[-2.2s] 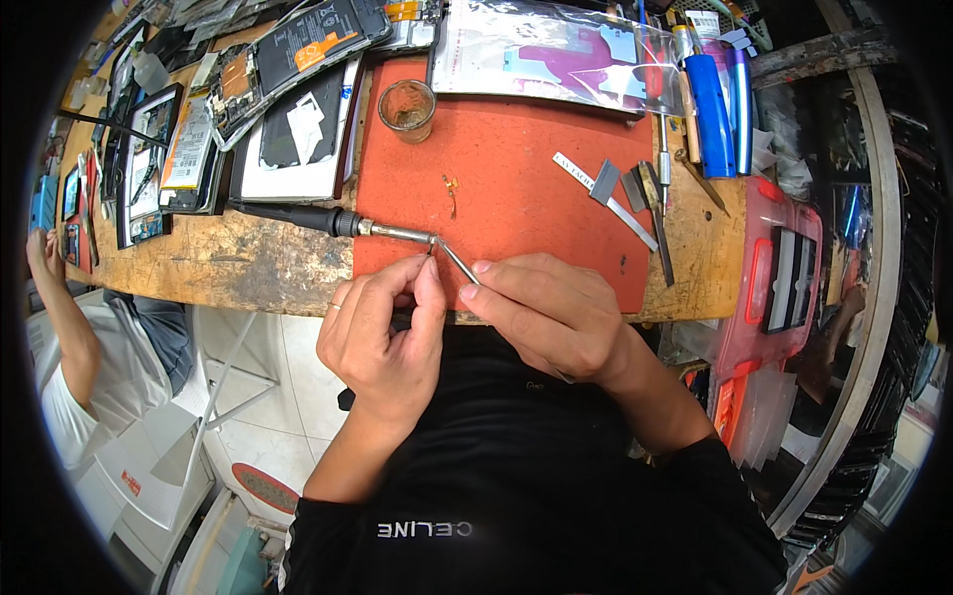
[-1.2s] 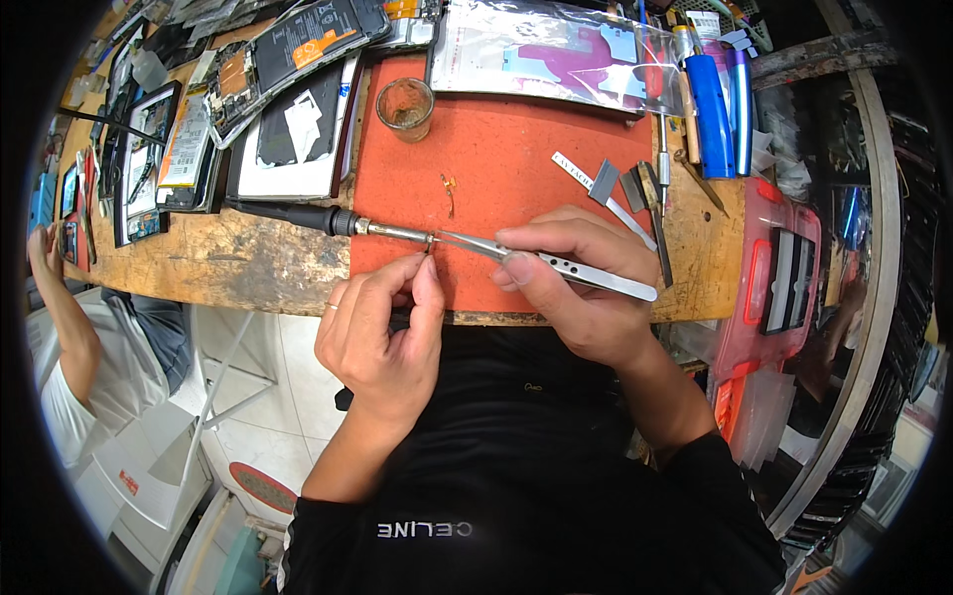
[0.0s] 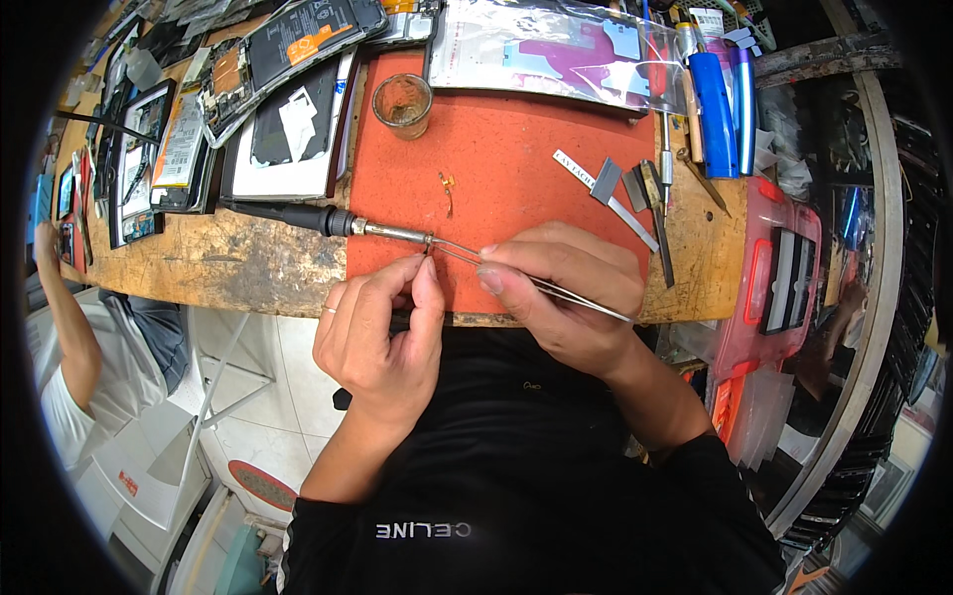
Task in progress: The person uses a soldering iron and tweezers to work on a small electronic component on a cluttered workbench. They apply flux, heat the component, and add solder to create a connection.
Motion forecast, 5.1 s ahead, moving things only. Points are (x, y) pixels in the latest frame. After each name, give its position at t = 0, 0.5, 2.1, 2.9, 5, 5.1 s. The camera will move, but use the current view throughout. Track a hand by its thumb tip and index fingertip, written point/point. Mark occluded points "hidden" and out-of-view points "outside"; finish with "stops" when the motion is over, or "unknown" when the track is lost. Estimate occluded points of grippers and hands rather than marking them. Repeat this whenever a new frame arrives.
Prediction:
metal tweezers: (532, 280) (531, 280) (529, 282) (528, 284) (581, 256) (623, 276)
small dark flex cable piece: (427, 250) hidden (428, 250) (428, 251) (245, 322) hidden
right hand: (484, 273)/(489, 255) (484, 273)/(491, 256) (481, 274)/(491, 257) (479, 274)/(490, 258) (538, 232)/(529, 225) (590, 252)/(583, 227)

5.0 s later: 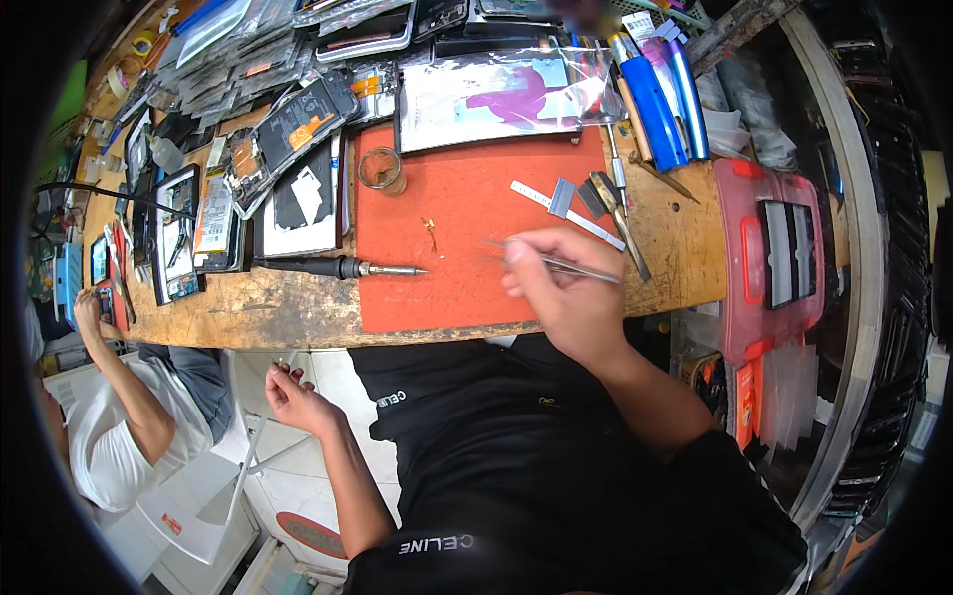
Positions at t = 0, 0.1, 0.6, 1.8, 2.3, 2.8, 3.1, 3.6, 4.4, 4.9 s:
metal tweezers: (554, 262) (592, 271) (489, 232) (609, 278) (481, 227) (472, 238) (516, 229) (509, 253) (511, 241) (504, 242)
small gold flex cable: (432, 231) (432, 231) (432, 231) (432, 231) (432, 231) (434, 224) (435, 252) (433, 296) (437, 302) (442, 308)
left hand: (267, 366)/(274, 363) (271, 340)/(270, 335) (253, 266)/(252, 262) (243, 268)/(245, 266) (236, 369)/(245, 360) (282, 350)/(275, 349) (374, 274)/(367, 272) (411, 297)/(416, 304) (424, 320)/(408, 317) (433, 319)/(424, 321)
right hand: (512, 248)/(506, 243) (558, 255)/(549, 236) (508, 277)/(496, 239) (577, 273)/(578, 242) (450, 235)/(459, 223) (447, 240)/(455, 209) (457, 254)/(478, 224) (460, 289)/(482, 260) (448, 281)/(474, 246) (451, 291)/(467, 254)

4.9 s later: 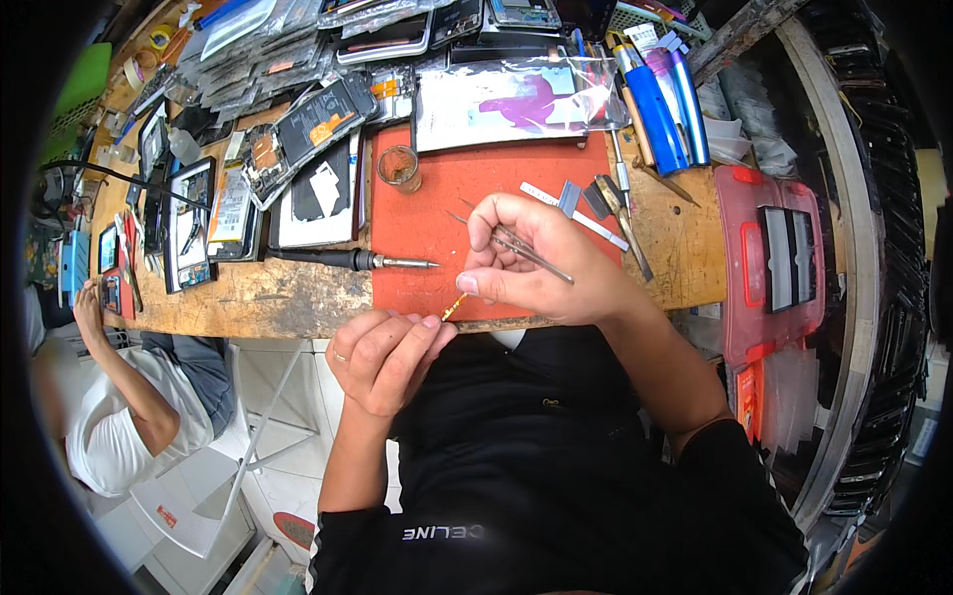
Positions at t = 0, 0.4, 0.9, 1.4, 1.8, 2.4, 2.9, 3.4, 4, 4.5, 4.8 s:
metal tweezers: (514, 244) (515, 243) (567, 249) (527, 267) (515, 285) stops
small gold flex cable: (453, 306) (446, 298) (432, 263) stops
left hand: (443, 319)/(434, 319) (423, 321)/(431, 312) (423, 300)/(426, 287) (422, 309)/(426, 284) stops
right hand: (462, 289)/(478, 255) (458, 269)/(458, 240) (515, 254)/(507, 218) (480, 275)/(479, 252) (476, 287)/(472, 269) stops

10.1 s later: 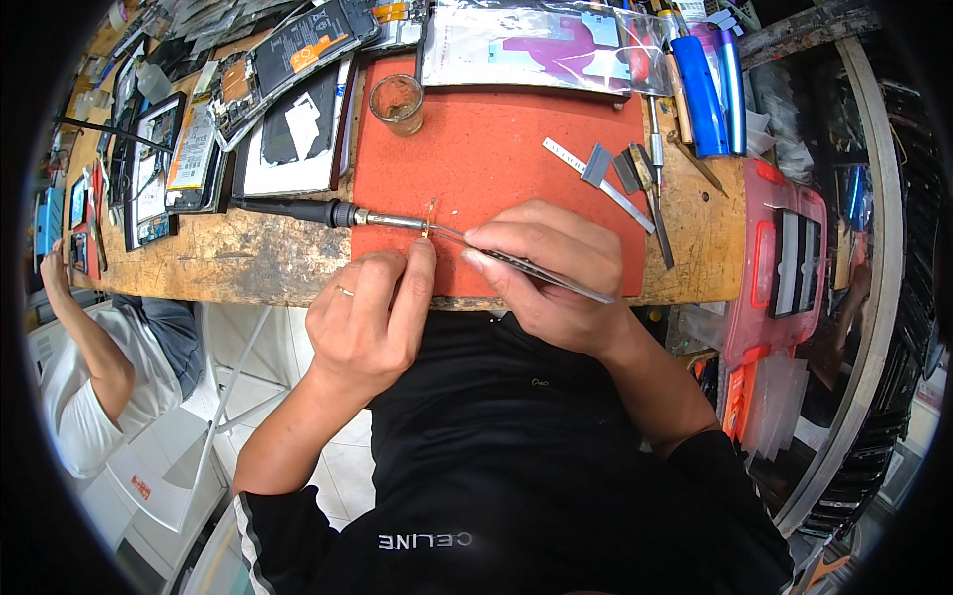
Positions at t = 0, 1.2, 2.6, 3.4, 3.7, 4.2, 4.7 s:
metal tweezers: (523, 265) (522, 270) (532, 268) (540, 275) (518, 285) stops
right hand: (478, 257)/(477, 238) (477, 263)/(477, 238) (492, 252)/(496, 230) (501, 270)/(499, 245) (485, 274)/(475, 252) stops

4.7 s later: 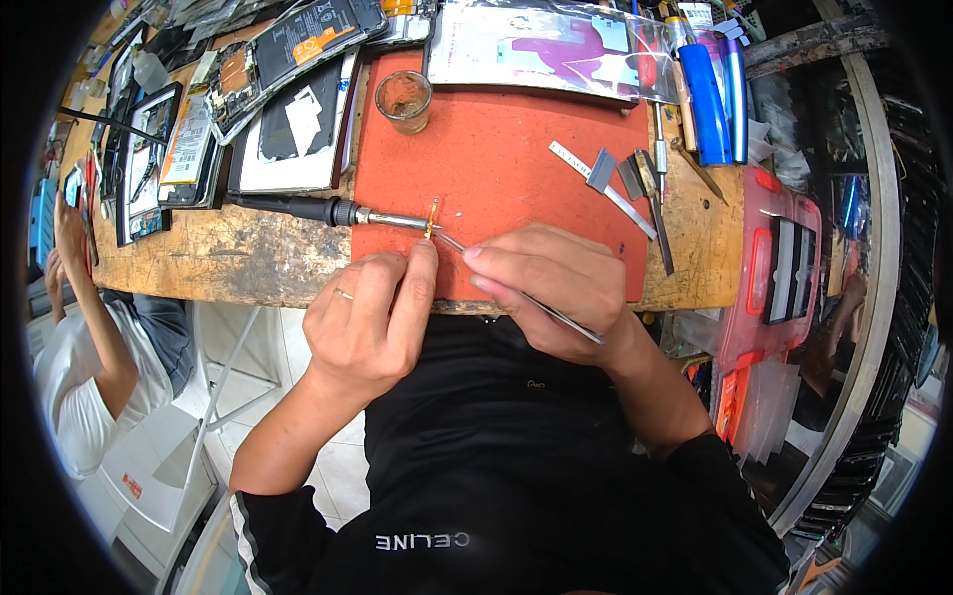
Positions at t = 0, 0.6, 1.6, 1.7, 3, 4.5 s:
metal tweezers: (518, 290) (518, 289) (528, 291) (538, 288) (585, 205) (585, 205)
small gold flex cable: (432, 222) (432, 222) (431, 228) (432, 226) (432, 258) hidden
black-handled soldering iron: (338, 211) (338, 211) (338, 211) (338, 211) (338, 211) (250, 144)
right hand: (482, 282)/(478, 260) (485, 278)/(479, 259) (492, 275)/(494, 251) (498, 271)/(503, 246) (609, 200)/(585, 161) (263, 230)/(220, 183)

